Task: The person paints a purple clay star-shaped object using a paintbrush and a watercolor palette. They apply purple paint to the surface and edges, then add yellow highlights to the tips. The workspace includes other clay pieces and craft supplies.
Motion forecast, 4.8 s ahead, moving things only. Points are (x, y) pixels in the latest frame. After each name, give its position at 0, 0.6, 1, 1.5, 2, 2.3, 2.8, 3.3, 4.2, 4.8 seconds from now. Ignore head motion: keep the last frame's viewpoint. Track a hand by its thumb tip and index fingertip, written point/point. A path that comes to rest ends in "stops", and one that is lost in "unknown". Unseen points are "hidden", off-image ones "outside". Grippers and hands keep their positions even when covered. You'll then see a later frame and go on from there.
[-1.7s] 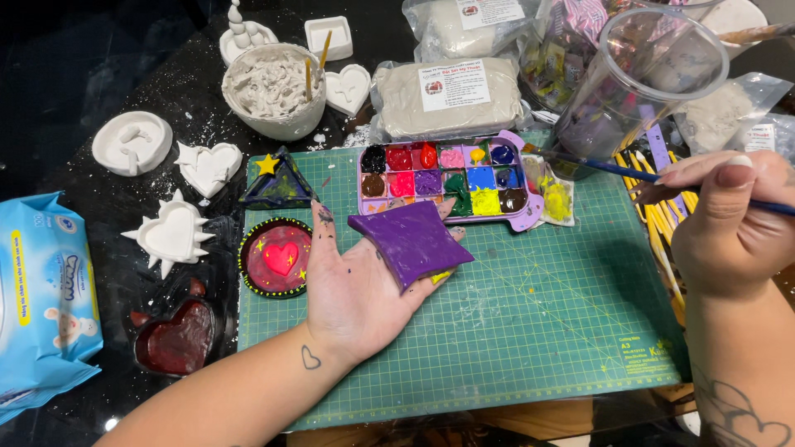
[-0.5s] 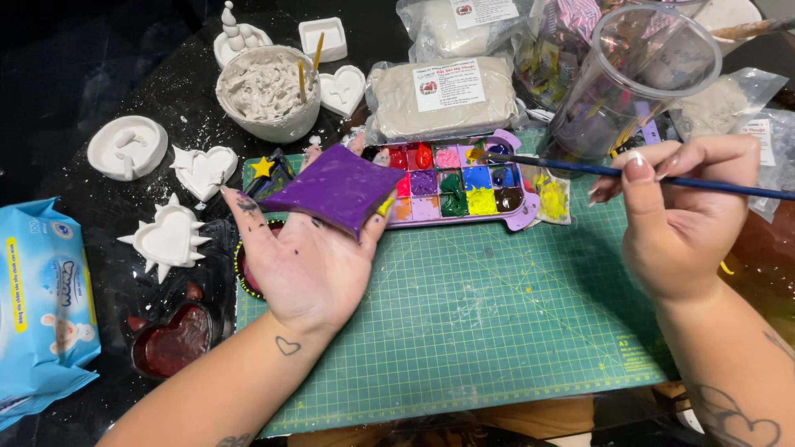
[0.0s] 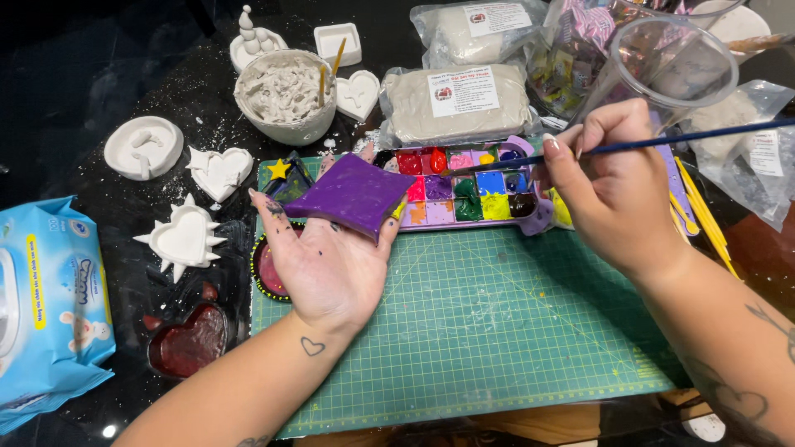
purple clay star dish: (353, 195) (356, 201) (356, 201) (360, 204) (360, 204) (360, 204) (362, 204) (364, 206) (377, 208) (366, 204)
blue-handled paintbrush: (621, 147) (604, 143) (607, 140) (607, 143) (608, 143) (607, 143) (610, 145) (611, 146) (629, 164) (613, 195)
left hand: (249, 196)/(330, 156) (261, 198)/(333, 161) (261, 199)/(339, 158) (265, 199)/(342, 162) (267, 196)/(356, 155) (268, 196)/(349, 156) (267, 198)/(347, 165) (268, 197)/(358, 154) (285, 190)/(385, 172) (273, 200)/(368, 160)
right hand: (554, 145)/(588, 145) (515, 156)/(548, 151) (516, 153)/(552, 153) (513, 153)/(549, 158) (515, 161)/(547, 159) (514, 161)/(548, 163) (519, 155)/(557, 161) (534, 143)/(569, 155) (690, 166)/(683, 164) (639, 188)/(682, 189)

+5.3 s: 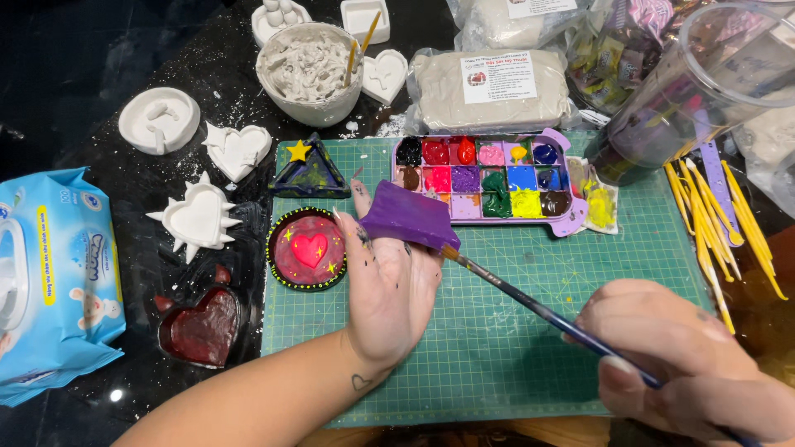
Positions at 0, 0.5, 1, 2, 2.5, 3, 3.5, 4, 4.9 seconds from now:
blue-handled paintbrush: (596, 345) (553, 358) (554, 355) (562, 368) (557, 362) (542, 356) (543, 354) (546, 354) (561, 354)
left hand: (341, 222)/(360, 167) (334, 223)/(362, 170) (332, 216)/(370, 156) (328, 225)/(365, 161) (325, 220)/(369, 162) (328, 220)/(380, 157) (319, 225)/(371, 157) (321, 218)/(373, 160) (317, 223)/(362, 156)
right hand: (608, 367)/(586, 334) (542, 364)/(538, 343) (546, 369)/(598, 386) (566, 389)/(634, 410) (553, 379)/(571, 372) (526, 361)/(527, 357) (526, 360)/(534, 351) (534, 361)/(521, 343) (563, 373)/(615, 399)

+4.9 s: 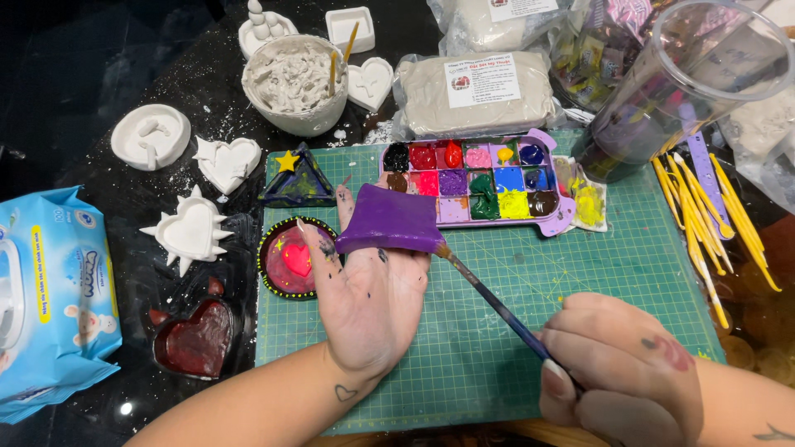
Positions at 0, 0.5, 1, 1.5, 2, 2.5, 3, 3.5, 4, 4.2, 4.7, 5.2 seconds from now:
purple clay star dish: (391, 220) (391, 222) (389, 221) (391, 220) (390, 221) (389, 222) (389, 221) (388, 221) (421, 227) (427, 232) (421, 238) (419, 236)
blue-handled paintbrush: (547, 355) (535, 366) (531, 366) (553, 359) (540, 365) (522, 369) (526, 373) (521, 382) (659, 269) (643, 250) (557, 353) (560, 369)
left hand: (303, 233)/(347, 165) (301, 234)/(346, 165) (300, 231)/(346, 176) (301, 233)/(348, 167) (302, 232)/(344, 169) (299, 228)/(341, 182) (298, 228)/(350, 174) (296, 224)/(346, 188) (314, 200)/(425, 165) (320, 207)/(433, 173) (322, 215)/(417, 167) (318, 218)/(404, 169)
right hand: (549, 374)/(601, 399) (534, 390)/(603, 421) (538, 394)/(562, 410) (549, 377)/(608, 399) (544, 390)/(593, 417) (519, 397)/(539, 403) (541, 392)/(541, 384) (573, 412)/(567, 432) (737, 276)/(643, 291) (679, 245)/(718, 263) (551, 363)/(591, 374) (563, 372)/(545, 351)

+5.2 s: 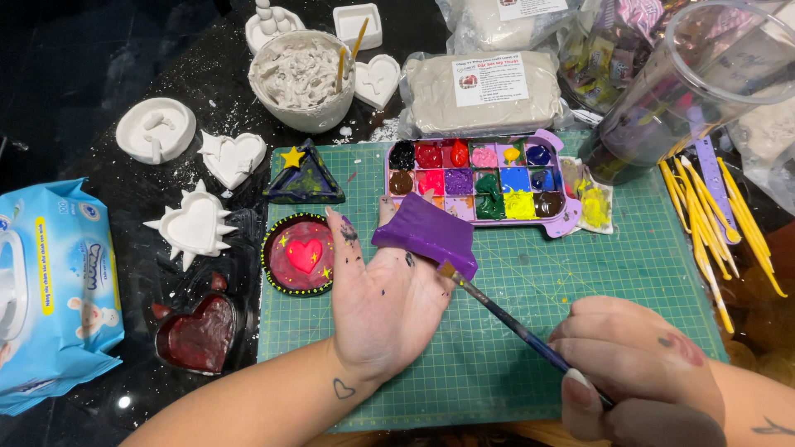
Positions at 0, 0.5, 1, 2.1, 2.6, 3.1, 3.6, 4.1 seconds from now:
blue-handled paintbrush: (569, 371) (576, 375) (560, 367) (526, 366) (535, 374) (558, 383) (574, 377) (561, 378)
left hand: (327, 215)/(413, 167) (329, 216)/(419, 164) (372, 210)/(430, 180) (336, 218)/(425, 181) (332, 218)/(421, 171) (325, 216)/(412, 164) (320, 215)/(405, 159) (318, 214)/(396, 158)
right hand: (573, 374)/(554, 353) (573, 388)/(623, 406) (557, 386)/(604, 391) (525, 379)/(512, 345) (531, 395)/(595, 408) (569, 395)/(557, 381) (580, 391)/(654, 427) (566, 398)/(633, 432)

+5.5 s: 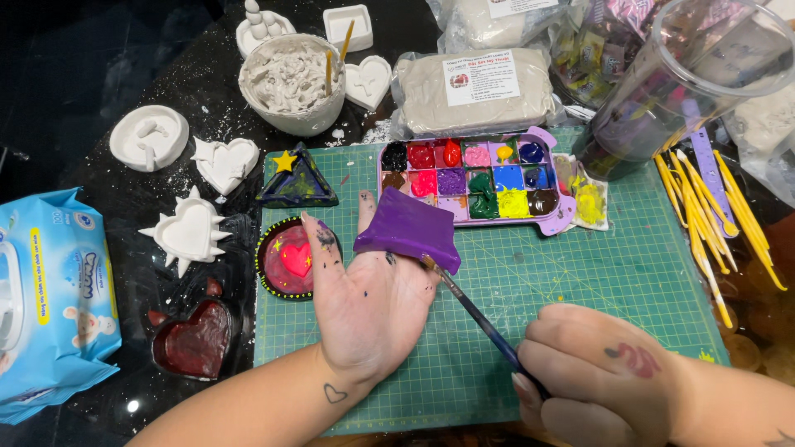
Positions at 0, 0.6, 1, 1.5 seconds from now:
blue-handled paintbrush: (517, 364) (524, 374) stops
right hand: (515, 388)/(569, 402) (522, 394)/(571, 413) (511, 396)/(566, 414) (522, 386)/(583, 413)

